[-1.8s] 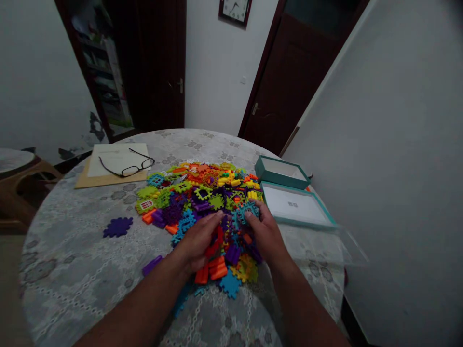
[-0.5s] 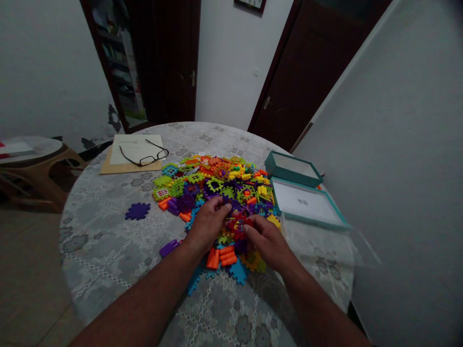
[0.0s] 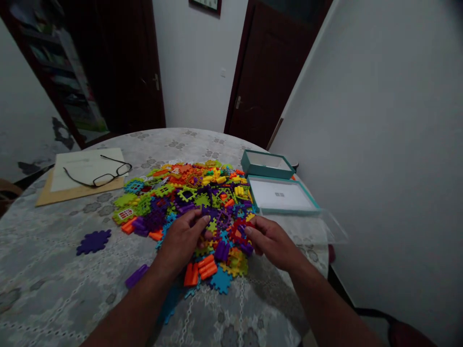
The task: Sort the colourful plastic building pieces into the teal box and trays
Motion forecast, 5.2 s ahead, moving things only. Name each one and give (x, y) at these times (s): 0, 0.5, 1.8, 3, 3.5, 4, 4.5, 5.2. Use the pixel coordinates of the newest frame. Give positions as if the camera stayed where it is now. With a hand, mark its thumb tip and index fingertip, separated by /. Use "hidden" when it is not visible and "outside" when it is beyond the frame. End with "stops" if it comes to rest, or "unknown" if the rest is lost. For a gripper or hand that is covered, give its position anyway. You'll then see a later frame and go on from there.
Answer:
red frame piece: (240, 231) (265, 155) (267, 165) stops
purple triangle piece: hidden hidden (261, 235) (274, 228) stops
long orange double tube block: (192, 275) (192, 275) (192, 275) (192, 275) (185, 276) (193, 282) (193, 282) (193, 293)
left hand: (214, 215)/(209, 216) (210, 214)/(205, 210) (223, 232)/(216, 231) (150, 304)/(146, 264) (162, 242)/(152, 233) (180, 226)/(164, 230) unknown
right hand: (246, 228)/(251, 239) (262, 158)/(264, 158) (276, 234)/(272, 231) (205, 281)/(207, 244) (191, 265)/(195, 234) (192, 262)/(197, 233) (194, 260)/(196, 237) (201, 260)/(197, 238)

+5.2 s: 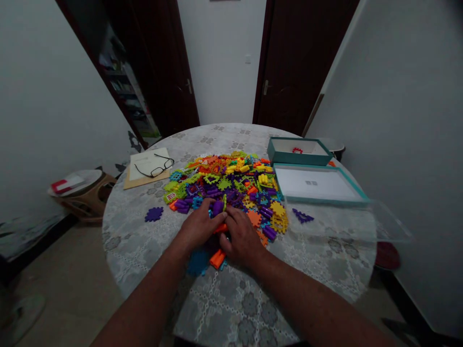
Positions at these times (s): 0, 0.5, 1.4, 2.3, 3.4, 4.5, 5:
purple tube block: hidden hidden hidden (282, 172) (296, 180) stops
green and purple gear piece: hidden hidden hidden hidden (271, 188) (252, 198) (265, 184)
orange tube block: hidden hidden (227, 204) (228, 200) (234, 207) (240, 220) (236, 208)
orange tube block: hidden hidden hidden (222, 203) (228, 208) (234, 220) (230, 209)
bunch of purple tube blocks: hidden hidden hidden (213, 194) (219, 197) (229, 205) (223, 198)
long orange double tube block: (218, 258) (222, 269) stops
left hand: (224, 213)/(217, 202) (226, 207)/(224, 203) (226, 192)/(230, 189) (222, 196)/(220, 190) (226, 201)/(227, 193) (236, 211)/(242, 200) (231, 201)/(234, 191)
right hand: (224, 234)/(220, 216) (227, 232)/(215, 218) (232, 196)/(231, 175) (278, 176)/(276, 165) (261, 187)/(266, 176) (255, 191)/(259, 191) (263, 180)/(262, 178)

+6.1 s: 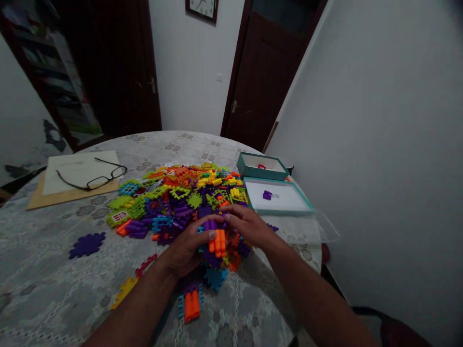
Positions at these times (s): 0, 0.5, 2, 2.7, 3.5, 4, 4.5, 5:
orange tube block: (221, 243) (220, 235) (220, 230) (225, 216) (222, 217) (227, 212) (259, 193) (252, 193)
orange tube block: (213, 243) (213, 237) (217, 235) (221, 223) (218, 222) (224, 220) (262, 198) (267, 204)
bunch of purple tube blocks: (210, 227) (207, 221) (205, 224) (207, 222) (204, 221) (205, 222) (198, 217) (201, 219)
left hand: (220, 232)/(225, 219) (216, 227)/(219, 214) (217, 222)/(215, 221) (220, 226)/(216, 216) (219, 231)/(215, 216) (220, 230)/(215, 214) (212, 223)/(207, 209) (215, 221)/(210, 210)
right hand: (225, 216)/(219, 212) (258, 201)/(256, 195) (224, 234)/(217, 226) (226, 228)/(225, 216) (224, 231)/(225, 217) (231, 219)/(233, 210) (263, 190)/(265, 182) (219, 245)/(209, 236)

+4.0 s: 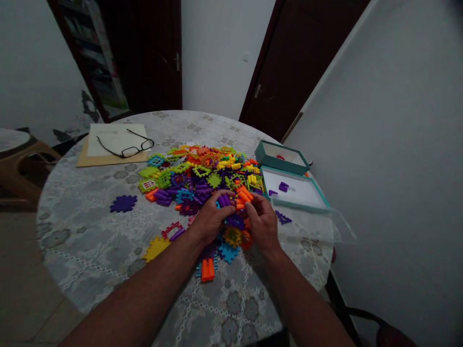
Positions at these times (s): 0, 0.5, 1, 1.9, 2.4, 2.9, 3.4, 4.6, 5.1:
orange tube block: (246, 195) (277, 183) (271, 181) stops
orange tube block: (242, 201) (279, 187) (286, 194) stops
purple frame piece: hidden hidden (231, 213) (263, 180) hidden hidden hidden hidden hidden
blue frame piece: hidden hidden (225, 212) (225, 212) (223, 211) (230, 209) (240, 203) (233, 211) (259, 185)
bunch of purple tube blocks: (224, 200) (219, 195) (220, 197) (221, 196) (224, 198) (225, 198) (226, 198) hidden (223, 211)
left hand: (239, 210)/(234, 195) (232, 202)/(227, 190) (234, 201)/(229, 191) (228, 191)/(228, 192) (222, 188)/(229, 191) (225, 190)/(231, 198) (223, 193)/(228, 199) (226, 194)/(227, 199) (221, 196)/(221, 192)
right hand: (249, 202)/(251, 194) (281, 180)/(284, 173) (237, 223)/(228, 213) (264, 180)/(265, 180) (268, 164)/(264, 163) (237, 215)/(232, 214) (245, 207)/(245, 210) (231, 217)/(228, 213) (262, 184)/(261, 179)

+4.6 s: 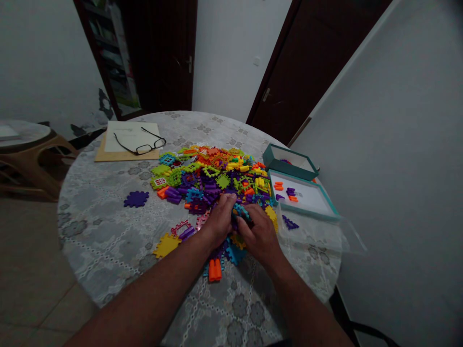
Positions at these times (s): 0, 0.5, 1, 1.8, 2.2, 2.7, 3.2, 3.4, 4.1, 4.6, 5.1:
blue frame piece: (242, 212) (268, 188) (283, 156) hidden hidden hidden hidden hidden hidden hidden hidden
bunch of purple tube blocks: hidden (232, 211) (235, 206) (247, 209) (254, 214) (291, 183) (288, 193) stops
long orange double tube block: (215, 270) (215, 270) (215, 270) (215, 270) (215, 270) (215, 270) (215, 270) (215, 270) (215, 270) (216, 246) (215, 242)
handful of mixed gear pieces: hidden hidden hidden hidden hidden hidden (235, 238) (235, 238) (235, 238) (221, 235) (216, 226)
left hand: (236, 195)/(236, 200) (231, 196)/(231, 193) (235, 198)/(236, 194) (246, 198)/(245, 194) (256, 212)/(250, 217) (239, 195)/(236, 205) (235, 193)/(232, 202) (229, 185)/(227, 191) (212, 282)/(203, 234) (216, 253)/(207, 222) (209, 225)/(195, 202)
right hand: (240, 218)/(237, 214) (271, 187)/(270, 182) (292, 149)/(292, 146) (252, 223)/(247, 206) (252, 222)/(247, 207) (287, 187)/(287, 182) (295, 195)/(291, 189) (256, 254)/(259, 225) (242, 258)/(253, 225) (235, 252)/(241, 224) (230, 247)/(238, 219)

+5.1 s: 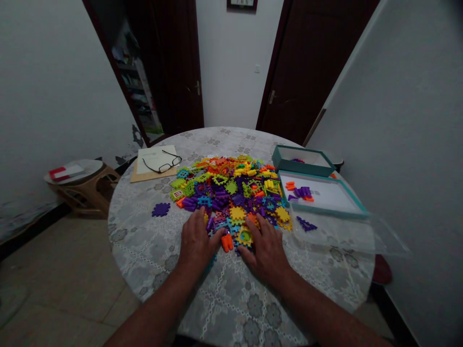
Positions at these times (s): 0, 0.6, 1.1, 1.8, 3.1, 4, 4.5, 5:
long orange double tube block: (227, 243) (233, 243) (231, 231) (231, 231) hidden (244, 233) stops
handful of mixed gear pieces: (229, 229) (222, 232) (219, 224) (218, 232) (224, 225) (227, 197) stops
left hand: (221, 227)/(206, 208) (218, 220)/(209, 212) (222, 217)/(213, 210) (224, 213)/(218, 210) unknown
right hand: (242, 248)/(247, 221) (228, 246)/(233, 221) (229, 236)/(230, 215) (228, 235)/(228, 217) (220, 234)/(222, 222) (226, 187)/(227, 192) (235, 181)/(227, 181) (233, 180)/(224, 181)

